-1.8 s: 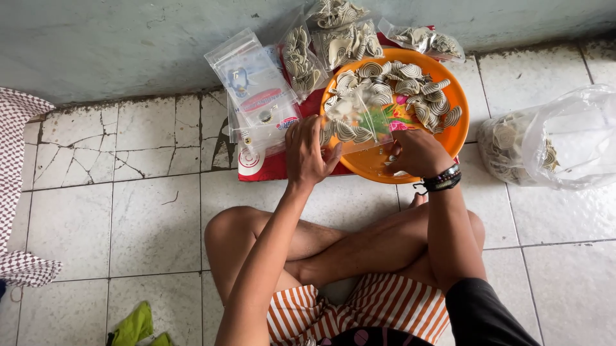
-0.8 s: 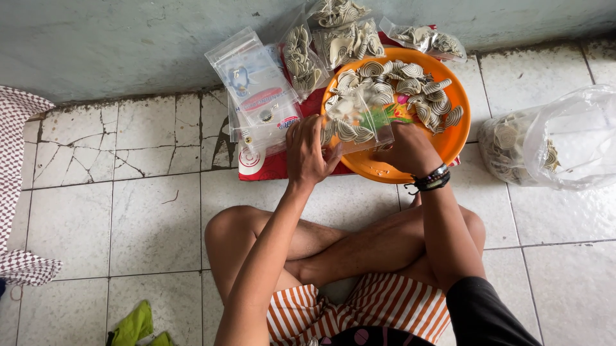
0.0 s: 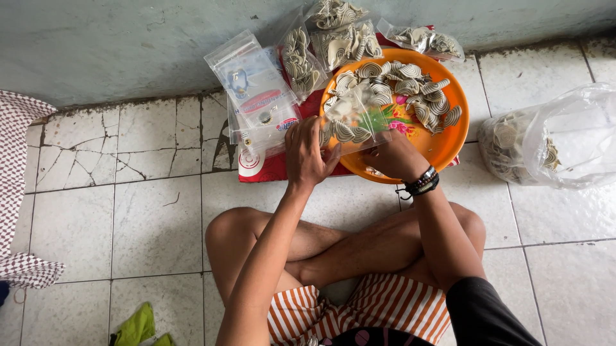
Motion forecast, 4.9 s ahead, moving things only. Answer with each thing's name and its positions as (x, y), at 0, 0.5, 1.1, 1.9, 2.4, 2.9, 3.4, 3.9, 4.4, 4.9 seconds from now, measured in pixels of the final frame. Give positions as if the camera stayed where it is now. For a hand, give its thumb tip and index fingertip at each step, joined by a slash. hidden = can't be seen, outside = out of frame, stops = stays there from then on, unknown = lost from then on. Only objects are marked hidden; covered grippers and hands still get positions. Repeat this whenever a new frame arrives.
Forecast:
right hand: (356, 160)/(368, 152) (367, 165)/(365, 166) (359, 167)/(356, 153) (359, 161)/(362, 146) (355, 163)/(363, 149) (382, 133)/(382, 124) (381, 112)/(389, 106) (403, 121)/(387, 104) (399, 117)/(388, 88) (395, 114)/(385, 94)

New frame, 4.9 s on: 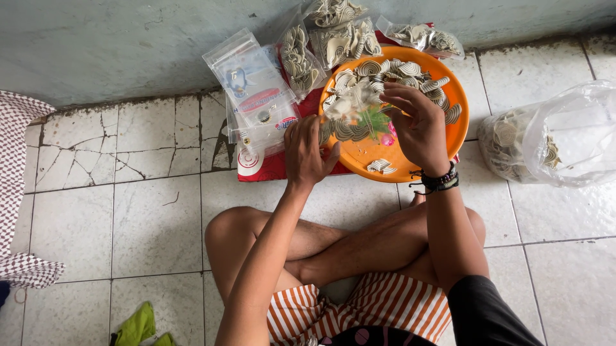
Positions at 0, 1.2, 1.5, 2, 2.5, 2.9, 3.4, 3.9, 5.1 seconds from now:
clear zip bag partly filled with crackers: (353, 121) (353, 121) (353, 121) (353, 120) (352, 120) (349, 117) (347, 120) (346, 119) (342, 126)
left hand: (342, 143)/(322, 115) (340, 142)/(322, 115) (341, 142)/(321, 115) (341, 142)/(322, 115) (341, 142)/(321, 115) (340, 141)/(321, 113) (353, 154)/(324, 112) (356, 158)/(322, 113) (342, 155)/(310, 113)
right hand: (396, 111)/(385, 91) (396, 109)/(385, 92) (392, 105)/(388, 91) (388, 109)/(388, 121) (385, 108)/(383, 113) (370, 121)/(363, 127) (362, 126)/(353, 126) (363, 123)/(357, 121) (374, 146)/(374, 139)

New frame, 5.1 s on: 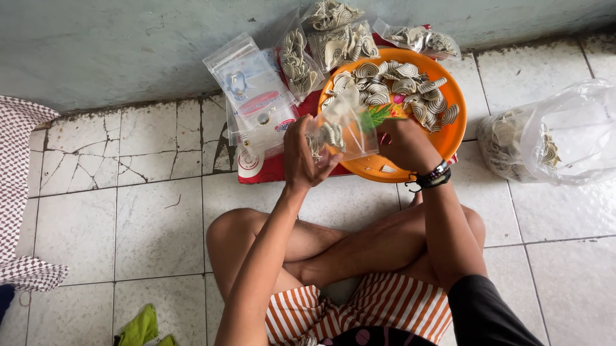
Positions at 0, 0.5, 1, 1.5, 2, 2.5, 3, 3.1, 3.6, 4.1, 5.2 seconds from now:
striped spiral cracker: hidden (392, 106) (378, 111) (357, 142) hidden hidden hidden hidden hidden hidden hidden
right hand: (374, 148)/(374, 141) (395, 100)/(401, 96) (388, 108)/(389, 103) (385, 113)/(386, 107) (380, 170)/(382, 149) (362, 167)/(363, 158) (362, 146)/(364, 137) (364, 143)/(364, 135) (365, 150)/(362, 141) (368, 144)/(360, 137) (359, 163)/(363, 154)

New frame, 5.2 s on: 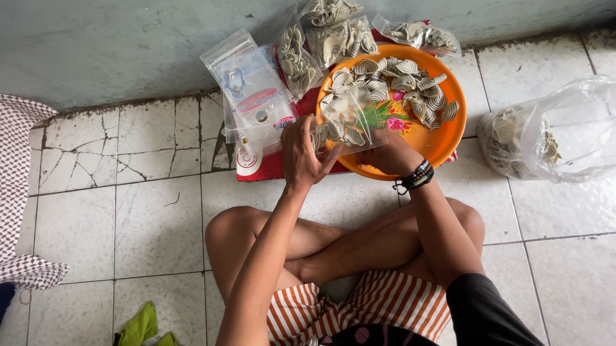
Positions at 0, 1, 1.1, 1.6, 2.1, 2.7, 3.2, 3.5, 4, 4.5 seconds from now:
right hand: (357, 162)/(362, 153) (355, 150)/(355, 138) (355, 152)/(354, 141) (362, 164)/(371, 143) (362, 154)/(365, 140) (369, 146)/(368, 132) (378, 141)/(371, 130) (355, 163)/(355, 144) (356, 151)/(353, 136) (364, 148)/(361, 134)

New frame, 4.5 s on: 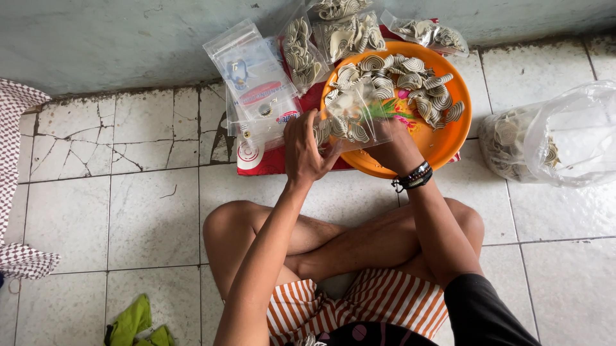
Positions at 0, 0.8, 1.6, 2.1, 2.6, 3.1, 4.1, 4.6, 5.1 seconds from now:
right hand: (366, 145)/(363, 131) (358, 157)/(360, 149) (360, 162)/(360, 160) (360, 165)/(357, 158) (365, 160)/(362, 156) (358, 155)/(360, 144) (360, 161)/(361, 157) (361, 161)/(360, 160) (355, 171)/(356, 161)

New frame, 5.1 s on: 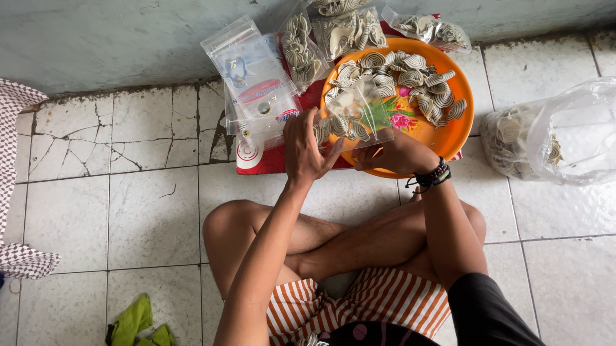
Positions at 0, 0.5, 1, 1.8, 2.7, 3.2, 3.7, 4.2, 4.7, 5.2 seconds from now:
left hand: (344, 140)/(316, 107) (343, 140)/(316, 107) (344, 140)/(316, 108) (345, 143)/(318, 108) (345, 142)/(318, 109) (345, 142)/(318, 109) (344, 142)/(317, 108) (356, 157)/(326, 109) (352, 154)/(323, 105) (352, 159)/(325, 108)
right hand: (355, 169)/(357, 159) (365, 162)/(365, 159) (361, 161)/(365, 161) (394, 107)/(401, 97) (385, 108)/(401, 99) (385, 105)/(381, 113) (370, 129)/(362, 132) (364, 131)/(366, 124) (416, 93)/(378, 98) (413, 110)/(421, 88)

